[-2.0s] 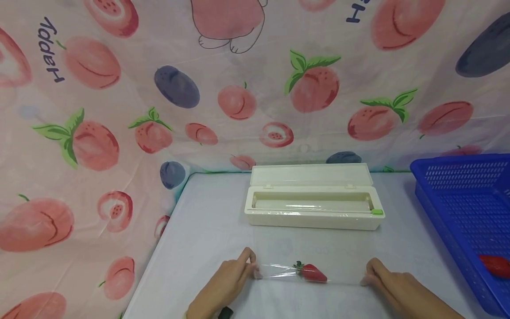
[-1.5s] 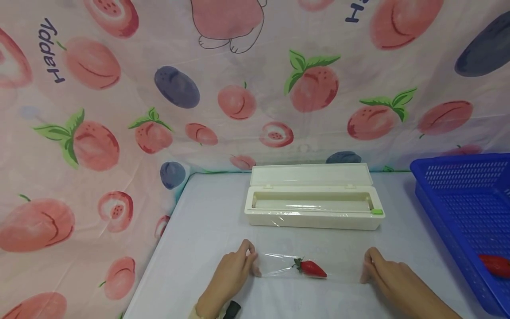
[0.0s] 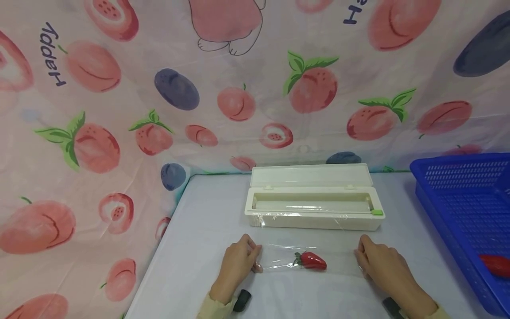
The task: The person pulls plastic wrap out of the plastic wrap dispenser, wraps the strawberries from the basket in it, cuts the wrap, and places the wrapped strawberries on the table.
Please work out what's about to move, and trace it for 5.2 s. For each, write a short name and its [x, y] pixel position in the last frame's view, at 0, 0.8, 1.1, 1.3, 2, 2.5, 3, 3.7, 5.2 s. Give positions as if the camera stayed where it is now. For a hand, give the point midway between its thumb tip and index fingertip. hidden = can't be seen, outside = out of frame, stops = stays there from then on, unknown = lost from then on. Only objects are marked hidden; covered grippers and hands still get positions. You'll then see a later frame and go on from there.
red strawberry with green leaves: [312, 261] [311, 257] [311, 257] [311, 256] [311, 255] [311, 253] [312, 252] [311, 247] [309, 242]
clear plastic wrap sheet: [309, 258] [309, 256] [309, 255] [309, 255] [309, 253] [310, 251] [309, 250] [310, 246] [309, 241]
left hand: [260, 248] [258, 246] [257, 246] [257, 247] [258, 246] [261, 247] [265, 246] [278, 253] [270, 241]
right hand: [360, 255] [361, 253] [361, 254] [361, 254] [360, 253] [362, 254] [353, 249] [345, 258] [352, 246]

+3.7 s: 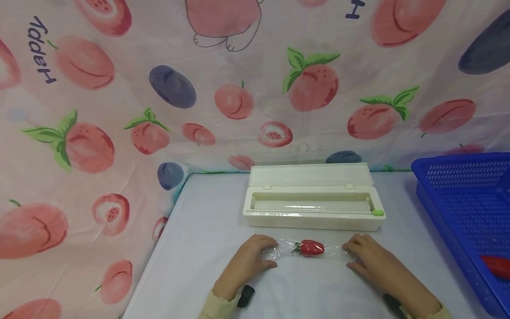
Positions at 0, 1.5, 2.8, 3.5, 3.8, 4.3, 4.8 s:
red strawberry with green leaves: [310, 248] [308, 244] [310, 242] [308, 237] stops
left hand: [277, 254] [269, 242] [270, 244] [265, 234] [264, 233] [261, 232] [259, 231]
right hand: [345, 259] [352, 247] [354, 239] [359, 238] [360, 238] [362, 235] [362, 234]

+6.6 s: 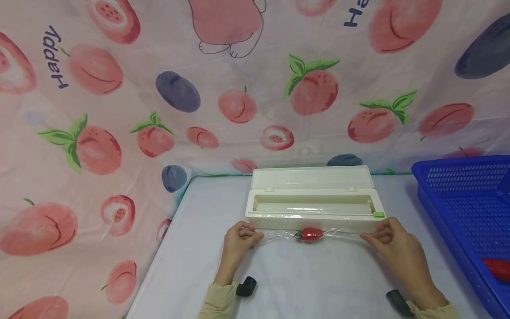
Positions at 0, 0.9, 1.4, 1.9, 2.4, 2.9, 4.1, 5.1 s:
clear plastic wrap sheet: [310, 234] [323, 233] stops
green sliding cutter: [379, 214] [379, 214] [379, 214] [379, 214] [379, 214] [379, 214] [376, 214] [355, 215]
left hand: [260, 233] [272, 224] [300, 220] [333, 218] [363, 215] [378, 213] [374, 213] [356, 214]
right hand: [369, 233] [375, 211] stops

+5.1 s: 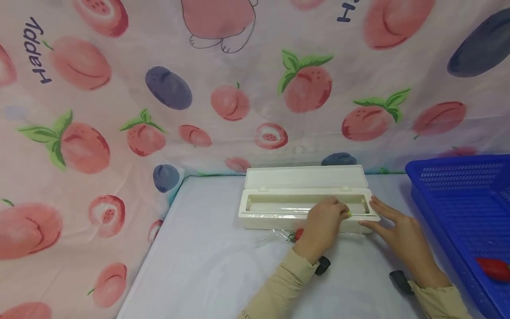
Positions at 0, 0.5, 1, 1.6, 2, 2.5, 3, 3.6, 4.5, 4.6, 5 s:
clear plastic wrap sheet: [288, 234] [288, 234] [288, 234] [288, 234] [288, 234] [288, 234] [288, 234] [288, 234] [313, 230] stops
green sliding cutter: [349, 214] [327, 214] [300, 212] [271, 212] [264, 212] [249, 211] [245, 212] stops
left hand: [350, 213] [328, 214] [301, 213] [273, 211] [265, 211] [250, 211] [247, 212] [261, 212] [307, 235] stops

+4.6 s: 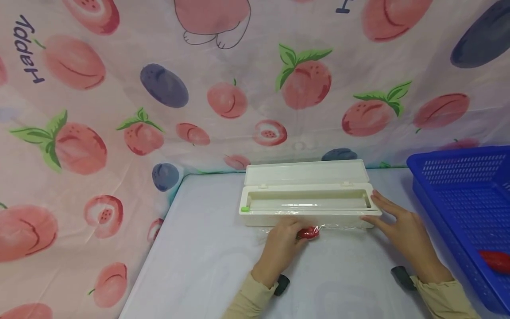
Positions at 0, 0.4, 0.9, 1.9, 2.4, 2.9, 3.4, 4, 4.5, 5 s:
red strawberry with green leaves: [308, 232] [309, 232] [312, 239] [314, 249] [313, 255] [311, 250] [316, 252] [316, 253] [315, 249] [321, 233]
clear plastic wrap sheet: [314, 229] [315, 229] [316, 237] [314, 246] [313, 252] [311, 249] [314, 250] [313, 252] [311, 248] [312, 229]
left hand: [308, 233] [310, 232] [311, 240] [311, 242] [311, 244] [311, 251] [313, 251] [314, 248] [296, 228] [270, 203]
right hand: [367, 205] [367, 205] [367, 204] [316, 249] [315, 257] [315, 250] [313, 253] [315, 255] [316, 250] [321, 235]

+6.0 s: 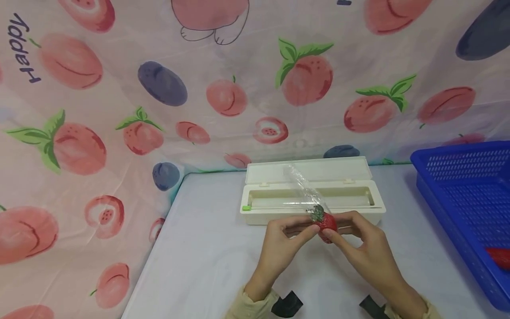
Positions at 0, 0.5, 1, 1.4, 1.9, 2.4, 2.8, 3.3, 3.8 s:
red strawberry with green leaves: [326, 224] [325, 228] [317, 231] [320, 241] [320, 238] [315, 229] [312, 224] stops
clear plastic wrap sheet: [322, 215] [321, 219] [316, 225] [320, 235] [320, 238] [315, 231] [312, 227] stops
left hand: [319, 222] [321, 221] [315, 220] [320, 230] [319, 227] [313, 217] [311, 214] [307, 215] [311, 218]
right hand: [327, 225] [325, 228] [330, 217] [322, 214] [326, 217] [321, 219] [313, 221] stops

